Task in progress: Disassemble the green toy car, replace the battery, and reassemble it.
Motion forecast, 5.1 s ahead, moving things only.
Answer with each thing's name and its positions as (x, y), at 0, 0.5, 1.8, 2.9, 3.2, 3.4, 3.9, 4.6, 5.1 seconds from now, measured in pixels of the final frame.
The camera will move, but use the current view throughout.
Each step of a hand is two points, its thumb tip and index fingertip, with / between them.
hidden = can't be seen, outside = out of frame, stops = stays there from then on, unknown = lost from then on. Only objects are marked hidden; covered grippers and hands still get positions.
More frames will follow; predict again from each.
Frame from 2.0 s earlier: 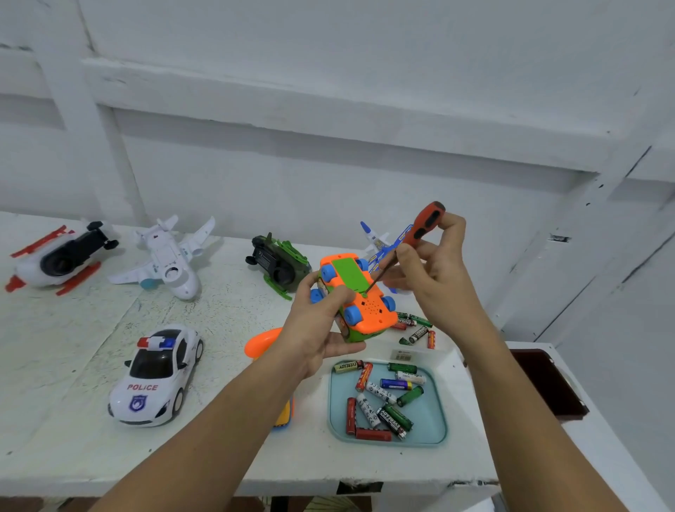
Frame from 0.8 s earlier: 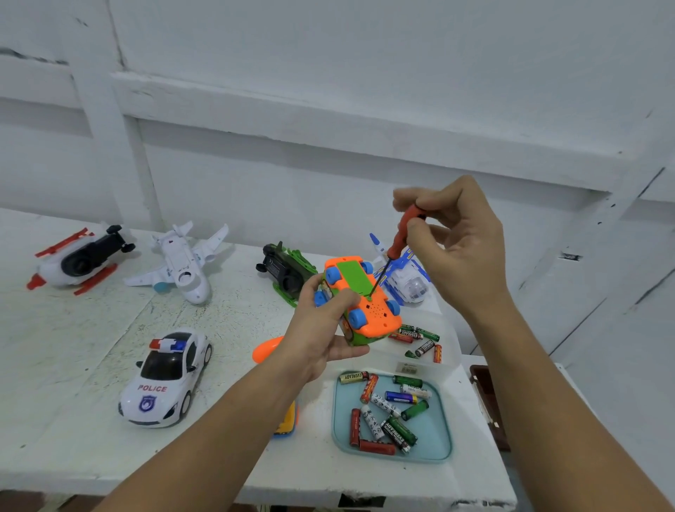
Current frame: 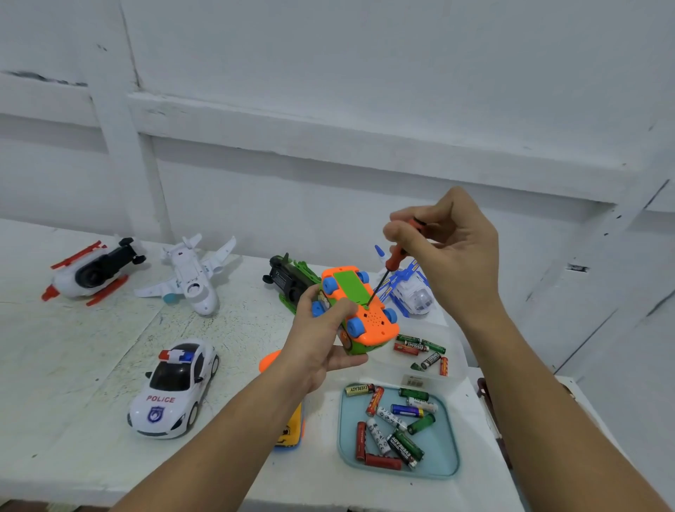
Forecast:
green and orange toy phone car: (354, 309) (353, 310) (353, 304) (349, 307) (342, 299) (351, 306) (341, 300) (312, 295) (262, 280)
red-handled screwdriver: (397, 257) (395, 253) (393, 253) (405, 267) (403, 265) (404, 267) (398, 269) (367, 261) (355, 336)
left hand: (358, 307)/(334, 282) (357, 309)/(333, 285) (357, 301)/(332, 277) (352, 306)/(324, 278) (347, 300)/(317, 270) (355, 310)/(326, 275) (346, 303)/(314, 273) (317, 296)/(289, 266) (262, 284)/(244, 257)
right hand: (389, 223)/(420, 227) (407, 229)/(416, 217) (392, 218)/(405, 215) (392, 237)/(426, 255) (400, 250)/(415, 253) (386, 244)/(415, 252) (377, 253)/(404, 254) (359, 240)/(379, 260) (354, 329)/(353, 339)

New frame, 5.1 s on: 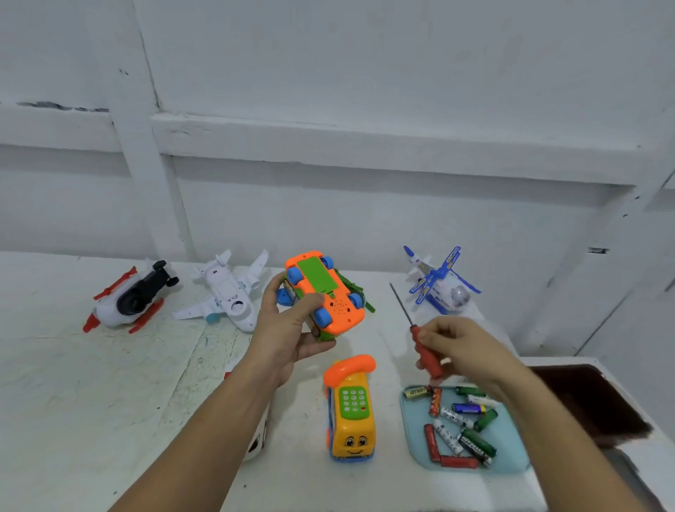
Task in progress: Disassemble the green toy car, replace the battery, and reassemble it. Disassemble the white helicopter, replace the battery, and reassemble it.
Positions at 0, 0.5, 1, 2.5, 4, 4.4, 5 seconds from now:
green and orange toy phone car: (322, 293) (293, 295) (301, 303) (101, 377) (67, 410) stops
red-handled screwdriver: (421, 341) (389, 386) (389, 386) (388, 372) stops
white and red toy helicopter: (131, 298) (131, 298) (131, 298) (131, 298) (128, 292) (135, 287) (148, 217)
left hand: (325, 297)/(299, 271) (292, 299)/(268, 272) (299, 307)/(279, 276) (66, 379)/(74, 362) (89, 300)/(86, 290) (94, 295)/(104, 285) (111, 222)/(117, 232)
right hand: (419, 335)/(419, 345) (378, 377)/(393, 382) (382, 367)/(393, 373) (94, 369)/(103, 363) (129, 297)/(140, 304) (126, 293)/(131, 295) (139, 247)/(152, 212)

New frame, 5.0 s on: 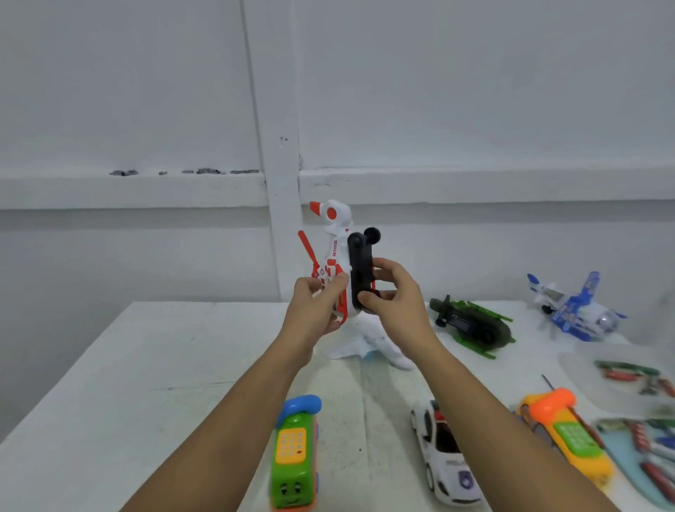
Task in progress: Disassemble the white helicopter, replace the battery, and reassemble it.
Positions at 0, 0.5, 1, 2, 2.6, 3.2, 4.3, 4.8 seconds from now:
red-handled screwdriver: (575, 414) (575, 414) (575, 414) (576, 420) (618, 284) (625, 259) (613, 273) (635, 270)
white and red toy helicopter: (344, 264) (534, 299) (590, 332) (538, 352) (547, 360) (546, 365) (555, 366) (558, 367)
left hand: (340, 272)/(327, 280) (540, 304)/(516, 311) (600, 328)/(600, 317) (547, 341)/(514, 335) (554, 345)/(519, 337) (562, 355)/(521, 342) (570, 356)/(532, 342) (570, 360)/(540, 346)
right hand: (363, 293)/(369, 260) (578, 307)/(574, 292) (629, 329)/(615, 308) (581, 409)/(604, 405) (660, 286)/(635, 271) (661, 272)/(633, 268) (631, 285)/(631, 273) (662, 271)/outside

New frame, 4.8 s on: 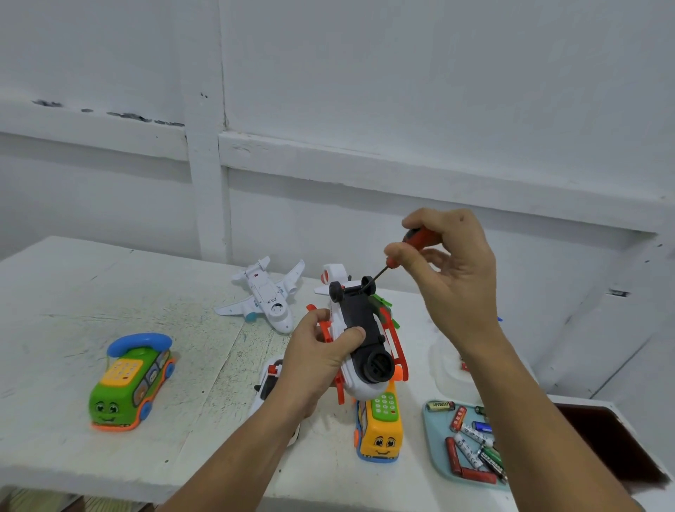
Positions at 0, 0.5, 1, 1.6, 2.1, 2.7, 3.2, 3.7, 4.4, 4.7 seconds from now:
red-handled screwdriver: (406, 249) (398, 250) (394, 248) (424, 245) (421, 252) (406, 236) (420, 235) (460, 273) (552, 311) (567, 301)
white and red toy helicopter: (360, 335) (361, 337) (361, 337) (360, 340) (361, 336) (365, 341) (368, 342) (386, 354) (471, 384) (500, 376)
white AA battery: hidden hidden hidden hidden hidden hidden hidden (391, 331) (475, 366) (504, 357)
white AA battery: hidden hidden hidden hidden hidden hidden hidden (378, 331) (462, 362) (494, 356)
left hand: (360, 326)/(344, 312) (361, 328)/(345, 315) (361, 328)/(345, 316) (359, 333)/(349, 309) (360, 326)/(350, 299) (367, 333)/(350, 298) (354, 306)/(361, 301) (372, 326)/(384, 321) (463, 366)/(468, 344) (496, 355)/(483, 337)
right hand: (389, 243)/(402, 218) (389, 238)/(394, 209) (380, 238)/(384, 207) (399, 263)/(435, 213) (398, 268)/(428, 219) (394, 257)/(402, 198) (402, 257)/(419, 191) (443, 294)/(457, 225) (523, 321)/(573, 276) (539, 308)/(573, 263)

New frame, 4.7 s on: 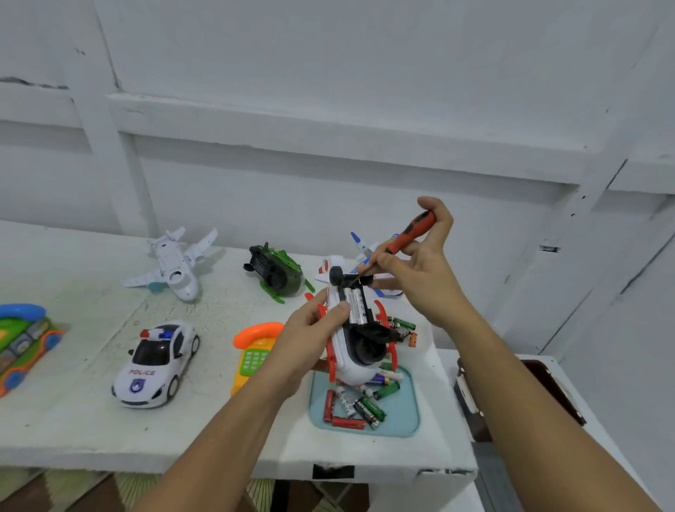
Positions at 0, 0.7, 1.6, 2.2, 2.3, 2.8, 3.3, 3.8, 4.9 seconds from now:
red-handled screwdriver: (402, 242) (428, 222) (430, 268) (418, 285) (418, 289) (413, 279) (405, 312) (403, 296) (409, 229)
white and red toy helicopter: (354, 324) (364, 271) (365, 274) (363, 273) (362, 273) (345, 260) (346, 289) (349, 290) (349, 272)
white AA battery: (360, 305) (374, 265) (374, 274) (370, 272) (369, 271) (358, 259) (357, 292) hidden (404, 339)
white AA battery: (350, 305) hidden hidden hidden hidden hidden hidden hidden (344, 273)
left hand: (346, 303)/(346, 288) (368, 256)/(371, 245) (363, 264)/(373, 256) (374, 258)/(354, 245) (370, 258)/(350, 244) (349, 244)/(336, 230) (354, 274)/(336, 253) (359, 276)/(342, 256) (351, 256)/(338, 243)
right hand: (382, 252)/(409, 202) (408, 236)/(435, 198) (411, 276)/(447, 251) (415, 288)/(427, 279) (416, 288)/(420, 288) (409, 282)/(421, 284) (400, 317)/(403, 317) (395, 297)/(402, 290) (401, 228)/(417, 215)

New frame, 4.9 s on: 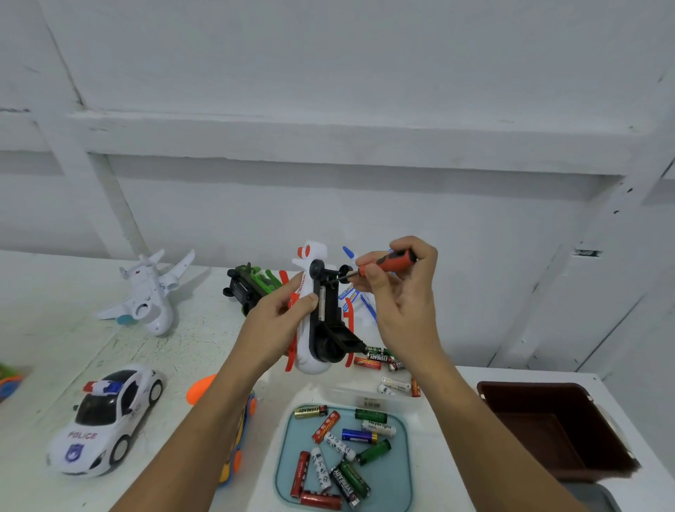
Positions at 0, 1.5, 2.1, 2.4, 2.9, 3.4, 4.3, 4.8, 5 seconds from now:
red-handled screwdriver: (378, 266) (384, 264) (412, 264) (412, 285) (428, 446) (388, 483) stops
white and red toy helicopter: (320, 310) (330, 314) (321, 305) (292, 298) (286, 325) (296, 344) (284, 360) stops
white AA battery: (322, 304) (345, 325) (374, 376) (374, 376) (374, 376) (374, 376) (374, 376) (374, 376) hidden
white AA battery: (379, 428) (379, 428) (379, 428) (379, 428) (379, 428) (379, 428) (366, 425) (285, 339) (255, 343)
left hand: (317, 293)/(310, 271) (329, 295)/(320, 271) (323, 283)/(314, 264) (276, 280)/(288, 271) (264, 309)/(280, 296) (277, 333)/(281, 312) (264, 348)/(263, 317) stops
right hand: (371, 260)/(388, 245) (374, 258)/(384, 245) (411, 251)/(416, 242) (408, 266)/(410, 248) (424, 439)/(433, 419) (412, 438)/(421, 405) (391, 431)/(355, 405) (306, 311)/(308, 300) (275, 333)/(276, 328)

